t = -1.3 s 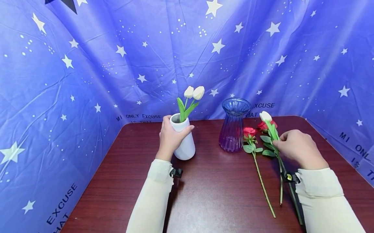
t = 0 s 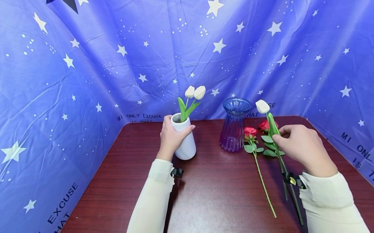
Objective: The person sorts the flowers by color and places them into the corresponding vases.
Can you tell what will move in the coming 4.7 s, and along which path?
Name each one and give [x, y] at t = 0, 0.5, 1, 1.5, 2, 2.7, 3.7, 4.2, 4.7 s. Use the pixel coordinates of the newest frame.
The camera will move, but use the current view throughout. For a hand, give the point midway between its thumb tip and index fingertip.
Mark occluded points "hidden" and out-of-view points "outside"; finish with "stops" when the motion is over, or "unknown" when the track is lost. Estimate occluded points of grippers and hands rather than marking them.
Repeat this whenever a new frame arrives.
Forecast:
white tulip: [275, 133] [274, 132] [273, 131] [272, 129] [272, 126] [273, 123] [265, 121] [262, 119] [258, 115]
right hand: [280, 137] [280, 136] [279, 134] [278, 130] [280, 127] [280, 125] [272, 124] [268, 121] [265, 119]

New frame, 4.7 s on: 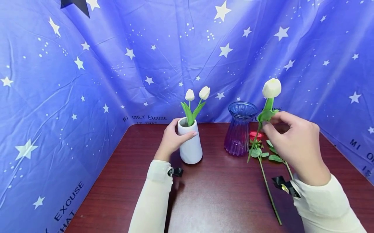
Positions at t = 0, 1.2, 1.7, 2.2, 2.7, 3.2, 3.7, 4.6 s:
white tulip: [264, 119] [262, 110] [259, 108] [254, 104] [245, 104] [237, 103] [230, 103] [225, 102]
right hand: [271, 123] [268, 113] [265, 110] [259, 107] [249, 108] [242, 107] [235, 106] [230, 104]

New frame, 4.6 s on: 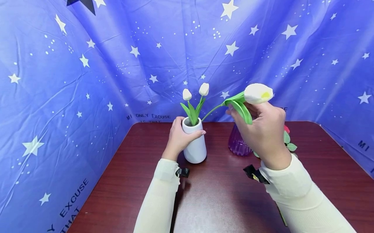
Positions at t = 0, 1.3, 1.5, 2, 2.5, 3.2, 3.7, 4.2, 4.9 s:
white tulip: [233, 101] [221, 105] [220, 106] [217, 103] [210, 108] [209, 111] [209, 112] [209, 113] [206, 115]
right hand: [237, 104] [226, 112] [226, 112] [221, 108] [217, 112] [215, 116] [214, 120] [213, 121] [211, 124]

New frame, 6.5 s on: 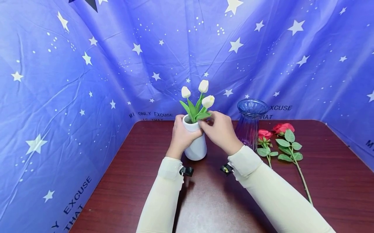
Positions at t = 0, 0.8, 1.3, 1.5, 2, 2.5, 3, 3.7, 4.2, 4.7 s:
blue and purple glass vase: [248, 127] [248, 127] [248, 127] [248, 127] [248, 127] [248, 127] [248, 127] [248, 127] [249, 131] [246, 135]
red rose with light green stem: [270, 162] [270, 162] [270, 162] [270, 162] [270, 162] [270, 162] [287, 170] [296, 173] [298, 173] [294, 172]
left hand: [200, 123] [199, 121] [198, 122] [197, 122] [196, 122] [194, 122] [193, 120] [259, 114] [256, 120] [247, 110]
right hand: [205, 120] [215, 127] [232, 136] [245, 142] [272, 150] [279, 157] [277, 164] [277, 169] stops

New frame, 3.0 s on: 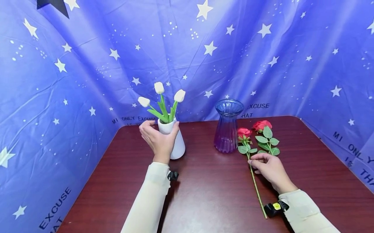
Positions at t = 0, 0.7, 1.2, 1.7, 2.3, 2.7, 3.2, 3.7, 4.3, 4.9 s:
blue and purple glass vase: [227, 127] [227, 127] [227, 130] [223, 134] stops
red rose with light green stem: [250, 164] [258, 166] [261, 166] [257, 165] [256, 164] [254, 163] [253, 162] [253, 163] [253, 160] [257, 157]
left hand: [172, 122] [234, 113] [231, 119] [222, 110] stops
right hand: [255, 160] [255, 165] [255, 165] [255, 166] [255, 167] [255, 165] [255, 162] [256, 161] [258, 157] [261, 154]

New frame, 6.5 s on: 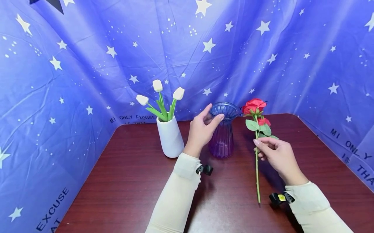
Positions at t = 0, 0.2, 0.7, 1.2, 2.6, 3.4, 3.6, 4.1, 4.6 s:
red rose with light green stem: [257, 142] [257, 139] [257, 129] [257, 122] [276, 105] [298, 97] [302, 96] [311, 95] [313, 95]
right hand: [261, 142] [261, 138] [261, 129] [261, 122] [280, 106] [300, 100] [303, 98] [314, 95] [315, 96]

